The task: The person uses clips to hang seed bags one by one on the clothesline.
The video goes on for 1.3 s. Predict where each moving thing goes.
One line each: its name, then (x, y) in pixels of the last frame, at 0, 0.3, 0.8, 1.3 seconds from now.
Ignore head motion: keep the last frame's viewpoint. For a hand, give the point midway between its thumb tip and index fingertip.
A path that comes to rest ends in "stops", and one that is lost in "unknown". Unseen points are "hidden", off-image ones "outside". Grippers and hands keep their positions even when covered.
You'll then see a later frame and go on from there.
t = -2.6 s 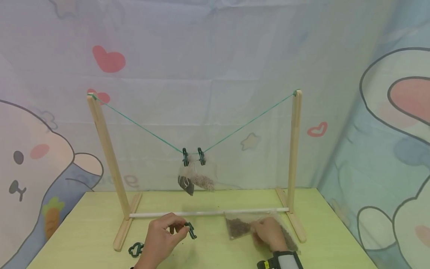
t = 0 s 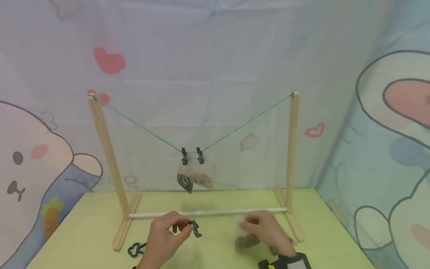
dark green plastic clip: (195, 228) (202, 217) (209, 187) (209, 156)
small mesh bag of brown seeds: (245, 238) (241, 235) (238, 211) (234, 191)
left hand: (201, 217) (206, 207) (212, 181) (213, 152)
right hand: (245, 219) (246, 210) (245, 190) (241, 170)

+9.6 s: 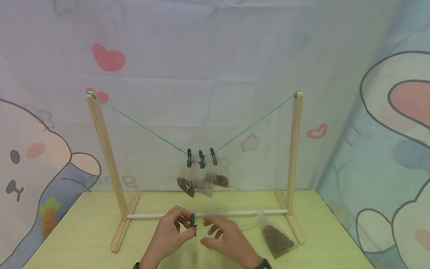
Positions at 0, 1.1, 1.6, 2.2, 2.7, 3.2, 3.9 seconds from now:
dark green plastic clip: (193, 222) (204, 226) (201, 227) (200, 225) (201, 226) (202, 227) (212, 198)
larger mesh bag of brown seeds: (276, 238) (276, 238) (276, 238) (276, 238) (271, 239) (274, 241) (275, 222)
left hand: (202, 217) (208, 217) (205, 216) (204, 216) (205, 216) (206, 216) (212, 191)
right hand: (208, 221) (209, 222) (213, 220) (263, 208) (270, 216) (269, 216) (268, 199)

